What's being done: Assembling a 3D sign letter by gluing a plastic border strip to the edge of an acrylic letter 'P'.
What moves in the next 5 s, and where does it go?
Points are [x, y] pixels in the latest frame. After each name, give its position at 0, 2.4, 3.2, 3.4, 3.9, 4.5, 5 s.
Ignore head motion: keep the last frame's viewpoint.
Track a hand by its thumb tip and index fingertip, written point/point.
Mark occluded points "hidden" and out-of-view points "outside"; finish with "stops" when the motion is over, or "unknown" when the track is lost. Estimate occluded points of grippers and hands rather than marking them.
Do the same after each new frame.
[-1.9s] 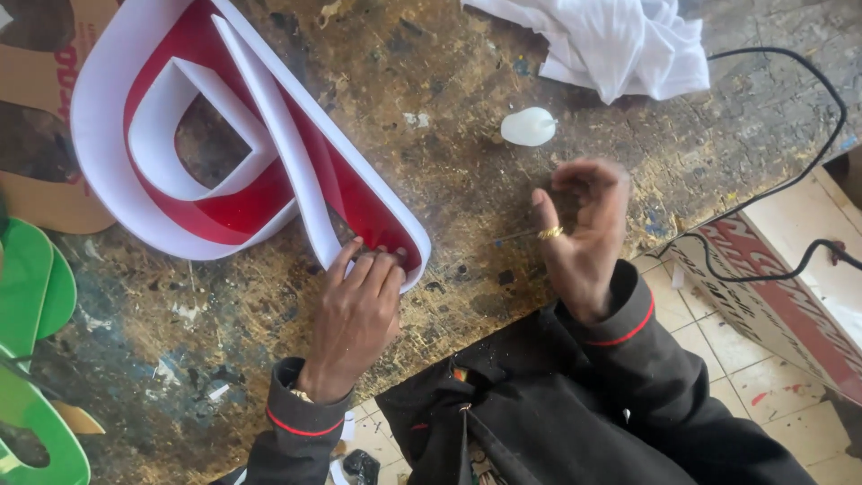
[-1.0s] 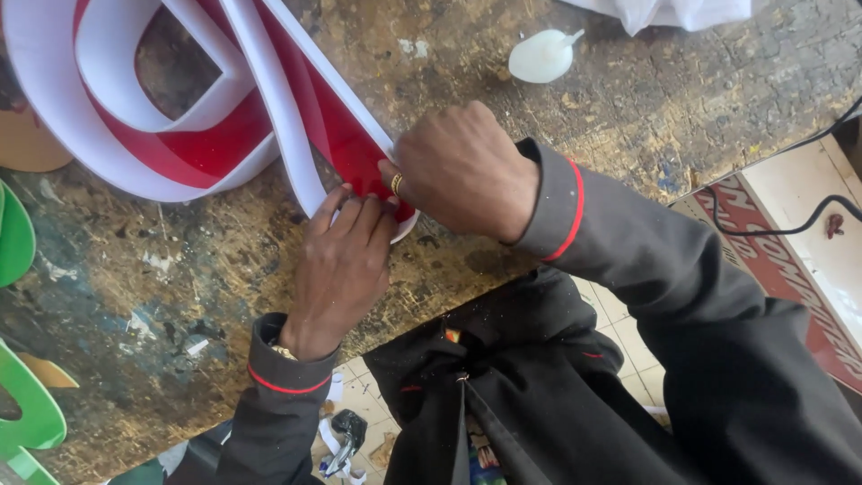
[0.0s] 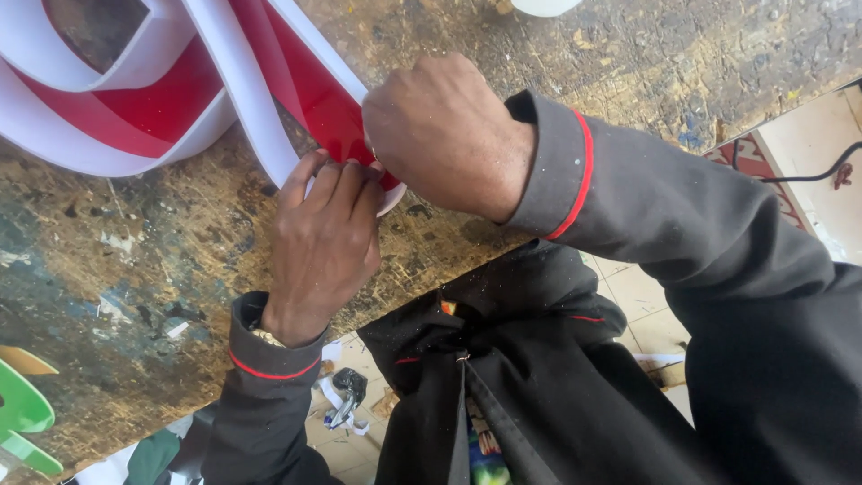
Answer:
white long-nozzle spray bottle: hidden hidden [396, 97] [397, 90] [415, 122] [440, 83] [401, 24]
white plastic border strip: [268, 137] [308, 128] [310, 131] [305, 132] [308, 129] [307, 130] [286, 140]
left hand: [359, 194]/[378, 182] [390, 195]/[391, 178] [388, 195]/[390, 176] [386, 197]/[389, 181] [393, 203]/[394, 174] [390, 207]/[393, 177] [380, 205]/[389, 185]

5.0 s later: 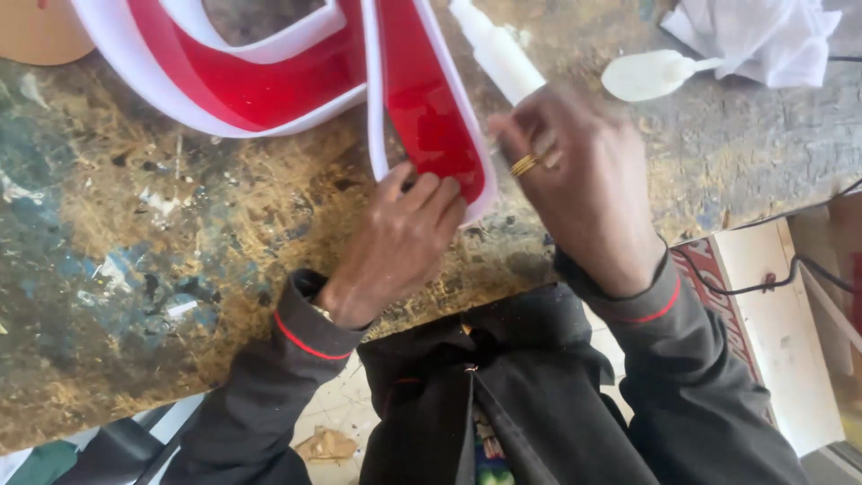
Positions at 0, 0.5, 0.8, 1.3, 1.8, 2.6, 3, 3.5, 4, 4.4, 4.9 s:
white long-nozzle spray bottle: [509, 65] [530, 62] stops
white plastic border strip: [377, 135] [373, 132] [370, 132] [371, 129] [374, 128] [370, 134] [383, 150] [387, 154] [375, 137] [375, 136] [383, 127]
right hand: [504, 124]/[534, 125] [492, 154]/[498, 195] [476, 164]/[481, 195] [470, 165]/[480, 192] [474, 163]/[481, 191] [471, 167]/[501, 194] [475, 156]/[531, 196] [482, 162]/[526, 196] [472, 167]/[508, 183] [465, 180]/[497, 180] [491, 176]/[503, 174]

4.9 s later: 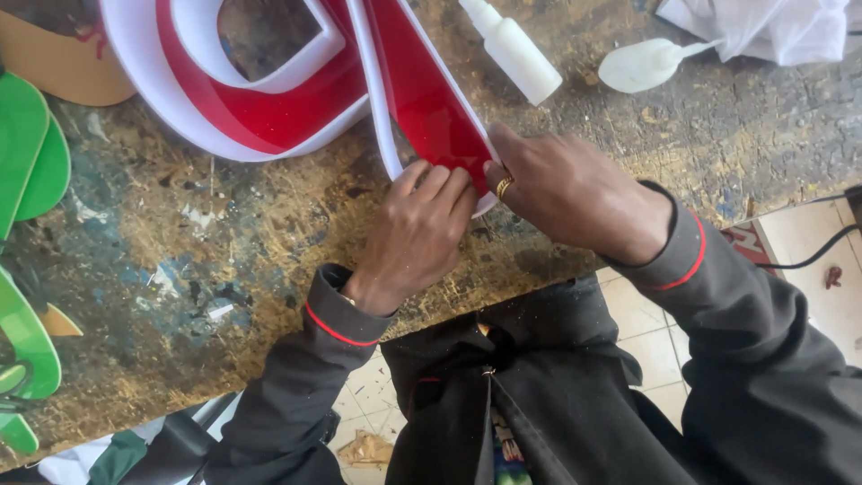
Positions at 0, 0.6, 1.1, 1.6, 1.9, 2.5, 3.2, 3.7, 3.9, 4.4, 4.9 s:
white plastic border strip: [385, 135] [384, 135] [383, 133] [407, 137] [412, 144] [409, 130] [405, 119] stops
left hand: [452, 206]/[466, 195] [459, 200]/[464, 191] [464, 193]/[464, 187] [464, 189]/[461, 193] [460, 191]/[459, 186] [456, 185]/[449, 197] [462, 182]/[460, 186] [465, 180]/[459, 180] [464, 176]/[457, 181] [467, 180]/[458, 181] [454, 179]/[459, 175]
right hand: [490, 175]/[503, 172] [480, 177]/[510, 169] [517, 186]/[507, 191] [530, 190]/[499, 182] [526, 195]/[502, 188] [536, 187]/[522, 194] [555, 186]/[514, 192] [550, 185]/[520, 193] [550, 185]/[522, 195] [539, 184]/[519, 195] [558, 183]/[543, 152]

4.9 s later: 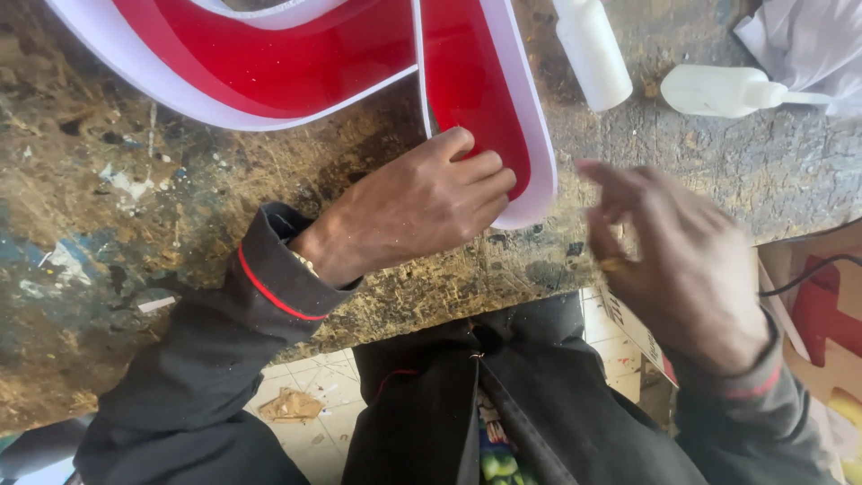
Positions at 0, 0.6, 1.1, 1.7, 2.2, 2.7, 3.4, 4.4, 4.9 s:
translucent squeeze glue bottle: [718, 90] [711, 81] [749, 121] [580, 207] [630, 176] [701, 138] [555, 149] [542, 165] [750, 145]
white plastic border strip: [424, 97] [408, 88] [408, 87] [410, 88] [411, 99] [433, 114] [426, 117] [426, 120] [415, 106]
left hand: [481, 180]/[489, 178] [476, 192]/[480, 189] [464, 188]/[475, 193] [477, 194]/[481, 193] [482, 192]/[477, 193] [482, 186]/[485, 186] [482, 188]/[480, 192] [480, 199]/[492, 190] [484, 200]/[481, 192]
right hand: [599, 204]/[594, 169] [691, 82]/[727, 68] [730, 124]/[749, 97] [538, 193]/[562, 178] [574, 201]/[611, 148] [657, 184]/[668, 120] [505, 144]/[521, 118] [495, 159]/[495, 124] [768, 131]/[775, 121]

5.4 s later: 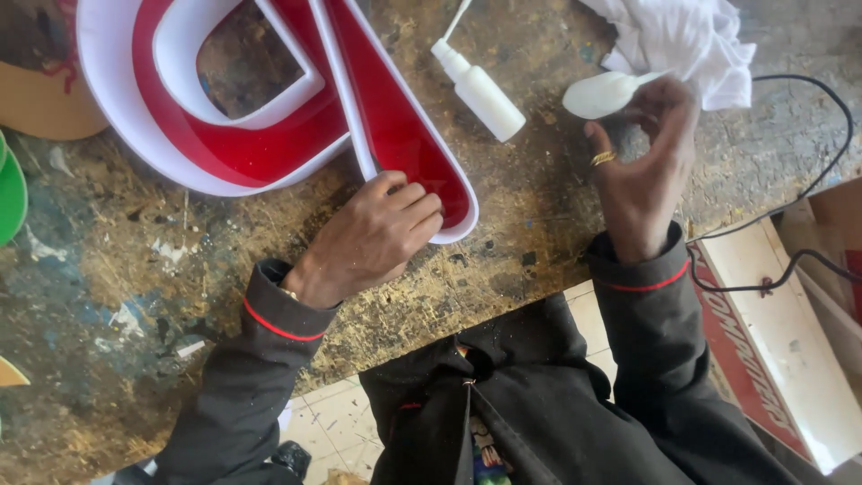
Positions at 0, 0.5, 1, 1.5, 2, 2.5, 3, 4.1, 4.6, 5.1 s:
white long-nozzle spray bottle: [488, 101] [488, 101] [488, 101] [499, 89] [511, 171] [544, 167] [513, 150] stops
white plastic border strip: [361, 148] [364, 148] [364, 150] [371, 149] [383, 162] [382, 162] [374, 153] [376, 150] [384, 151] [393, 148]
left hand: [422, 219]/[429, 222] [418, 221]/[433, 221] [425, 222]/[431, 222] [431, 219]/[440, 215] [427, 210]/[438, 205] [430, 217]/[438, 210] [431, 215]/[432, 217] [441, 224]/[445, 214] [437, 208]/[435, 213] [436, 207]/[423, 218]
right hand: [596, 120]/[651, 87] [457, 210]/[469, 187] [460, 205]/[469, 184] [496, 120]/[493, 83] [451, 188]/[529, 189] [493, 165]/[551, 199] [466, 215]/[480, 178] [459, 232]/[460, 239] [482, 221]/[456, 233] [489, 217]/[456, 232]

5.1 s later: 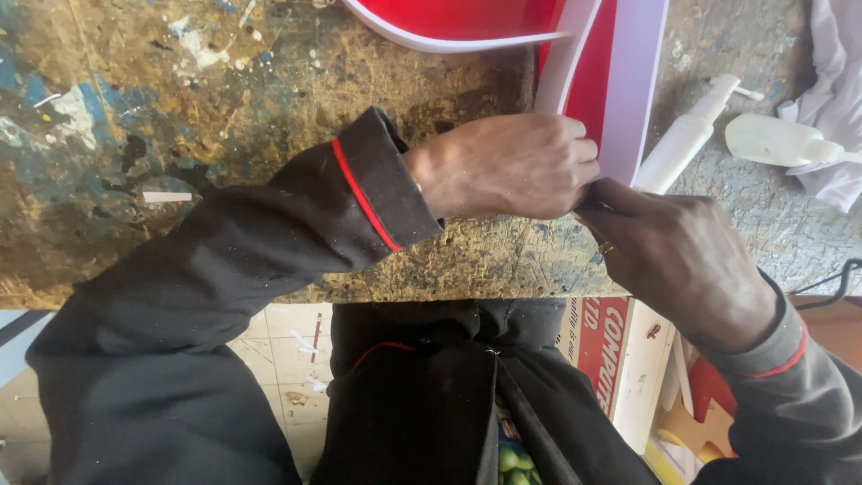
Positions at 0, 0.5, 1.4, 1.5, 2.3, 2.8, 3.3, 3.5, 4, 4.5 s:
white plastic border strip: [554, 78] [547, 77] [549, 75] [550, 76] [551, 74] [553, 77] [549, 80] [550, 83] [578, 29] [581, 27]
left hand: [549, 168]/[533, 174] [551, 164]/[548, 172] [563, 162]/[550, 168] [566, 165]/[552, 172] [556, 169]/[552, 167] [561, 175]/[544, 171] [547, 170]/[544, 169] [547, 168]/[555, 166] [562, 121]/[557, 136] [548, 133]/[543, 144]
right hand: [630, 212]/[579, 209] [624, 212]/[577, 207] [604, 201]/[582, 211] [596, 196]/[580, 210] [596, 198]/[579, 207] [591, 194]/[577, 205] [577, 209]/[573, 215] [582, 217]/[572, 213] [581, 213]/[567, 203] [573, 208]/[564, 200]

